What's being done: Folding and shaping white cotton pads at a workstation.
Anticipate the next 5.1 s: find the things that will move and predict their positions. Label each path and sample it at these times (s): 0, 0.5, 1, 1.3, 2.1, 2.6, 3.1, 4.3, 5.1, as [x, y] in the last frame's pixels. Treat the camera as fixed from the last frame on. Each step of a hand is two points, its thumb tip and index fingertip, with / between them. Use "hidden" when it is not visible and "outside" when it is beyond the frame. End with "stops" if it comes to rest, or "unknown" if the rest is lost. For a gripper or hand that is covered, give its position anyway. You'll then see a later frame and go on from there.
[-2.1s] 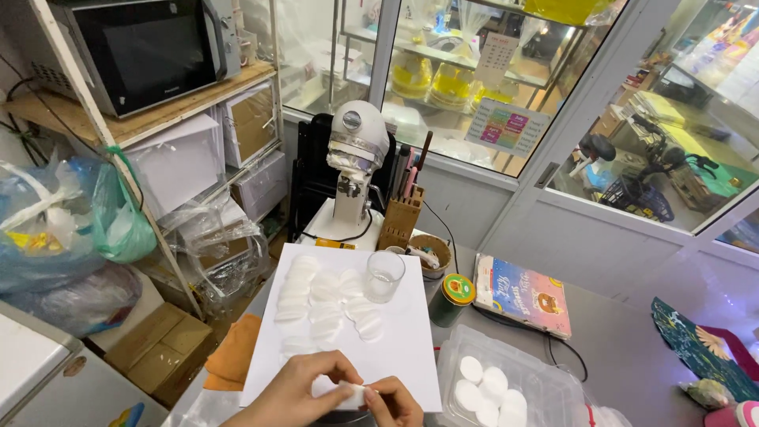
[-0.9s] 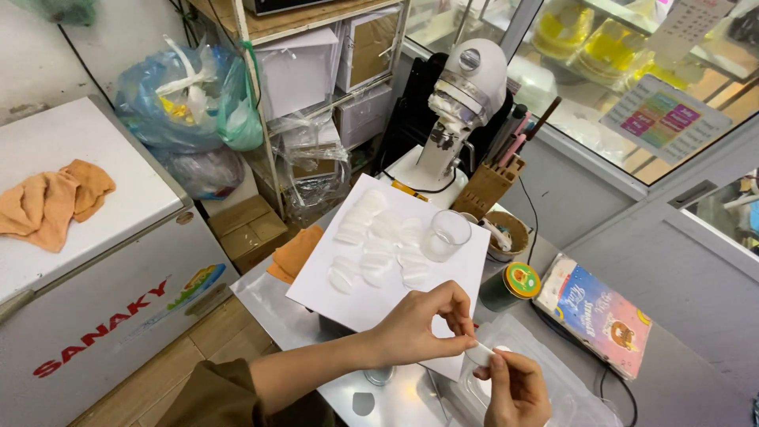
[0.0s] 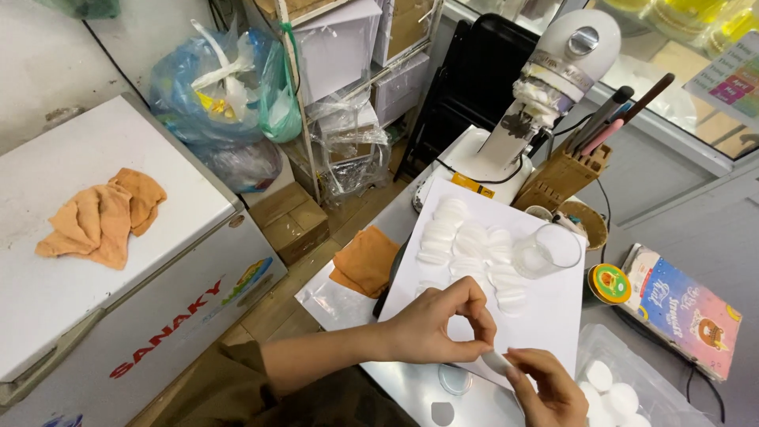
white cotton pad: [496, 362] [432, 365] [424, 340] [419, 327] hidden hidden hidden hidden hidden
white cotton pad: hidden hidden hidden hidden hidden hidden outside hidden [472, 369]
left hand: [483, 351]/[470, 317] [419, 349]/[406, 321] [409, 341]/[413, 338] [408, 334]/[414, 332] [416, 288]/[443, 281] [427, 291]/[449, 252] [314, 379]/[314, 377] [488, 392]/[500, 357] [459, 379]/[462, 352]
right hand: [509, 371]/[512, 354] [453, 376]/[454, 369] [436, 351]/[434, 343] [451, 361]/[454, 351] [453, 366]/[455, 358] [521, 396]/[520, 391] outside unknown

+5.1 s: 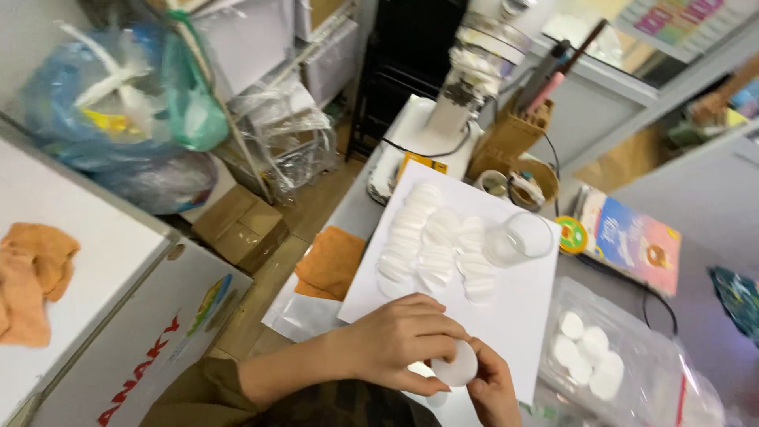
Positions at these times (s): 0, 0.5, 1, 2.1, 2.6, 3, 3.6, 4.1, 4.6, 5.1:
white cotton pad: [454, 363] [423, 348] [426, 352] [457, 364] [441, 349] [439, 345] [440, 323] [433, 314] stops
white cotton pad: hidden hidden outside hidden [453, 358] hidden hidden hidden hidden hidden
left hand: [443, 386]/[442, 357] [415, 375]/[410, 343] [417, 380]/[411, 348] [444, 395]/[445, 361] [415, 377]/[411, 352] [420, 374]/[414, 347] [418, 343]/[415, 327] [413, 318]/[413, 310] [410, 310]/[402, 302] [414, 317]/[407, 296]
right hand: [483, 381]/[459, 345] outside outside unknown

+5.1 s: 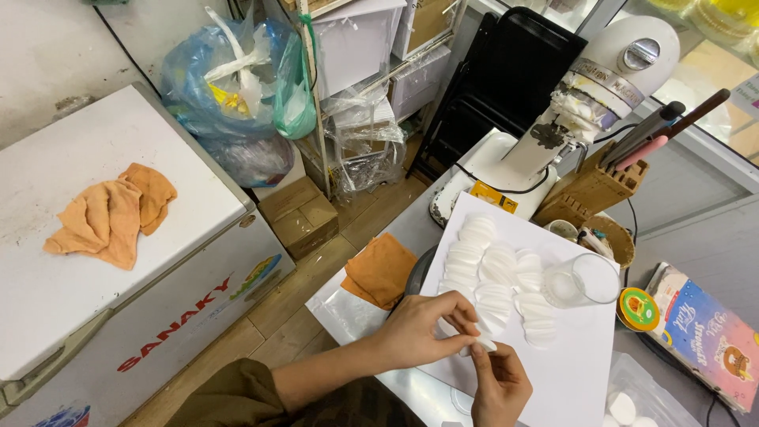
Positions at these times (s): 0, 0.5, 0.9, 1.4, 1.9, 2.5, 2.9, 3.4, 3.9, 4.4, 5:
left hand: [475, 344]/[472, 321] [480, 333]/[464, 303] [476, 338]/[456, 306] [472, 347]/[464, 315] [467, 342]/[450, 311] [470, 346]/[457, 322] [469, 344]/[456, 321] [473, 344]/[456, 311] [463, 329]/[456, 305] [464, 333]/[460, 312] [459, 335]/[459, 325]

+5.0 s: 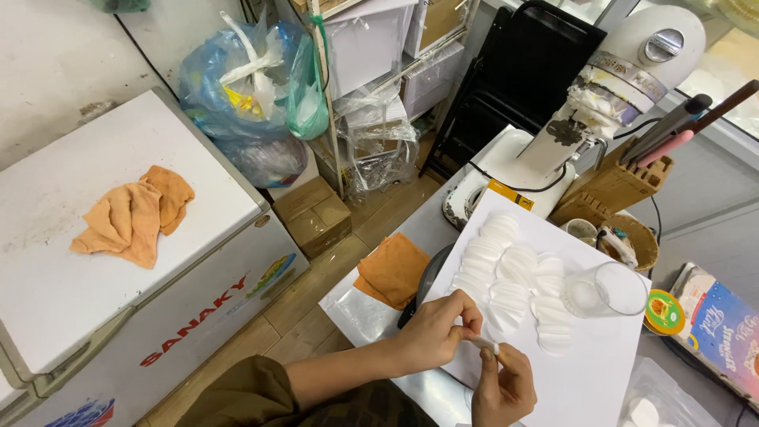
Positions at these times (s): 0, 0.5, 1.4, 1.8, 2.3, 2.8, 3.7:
right hand: [486, 350]/[494, 347] [497, 354]/[505, 353] [493, 355]/[500, 353] [491, 353]/[498, 351] [483, 346]/[489, 346] [480, 341]/[489, 344] [502, 354]/[509, 354]

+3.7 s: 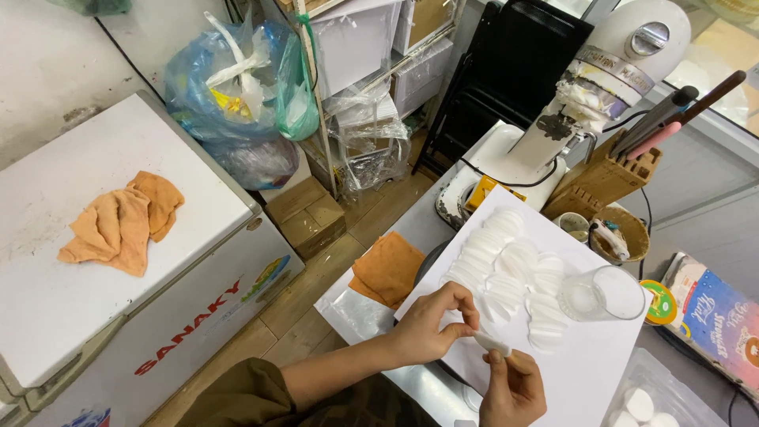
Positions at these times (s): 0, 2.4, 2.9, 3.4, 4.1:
square white board: [523, 316] [523, 316] [514, 296] [520, 298] [518, 305]
left hand: [473, 331]/[467, 310] [479, 307]/[495, 269] [514, 241]/[511, 209] [516, 209]/[523, 196] [484, 250]/[486, 217]

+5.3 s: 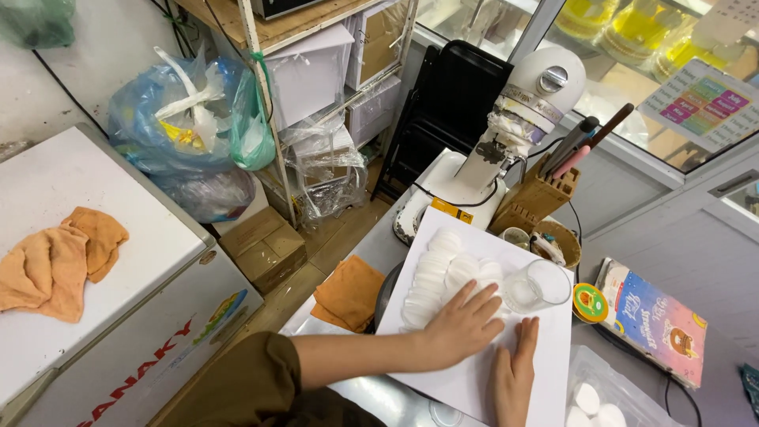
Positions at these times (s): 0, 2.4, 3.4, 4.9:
pile of folded white cotton pads: [453, 288] [451, 303] [471, 301] [472, 286]
left hand: [483, 335]/[489, 325] [344, 321]/[350, 313] [422, 300]/[450, 287] [461, 329]/[463, 328]
right hand: [505, 350]/[538, 318] [514, 387]/[521, 367] [487, 388]/[498, 367] [494, 342]/[507, 338]

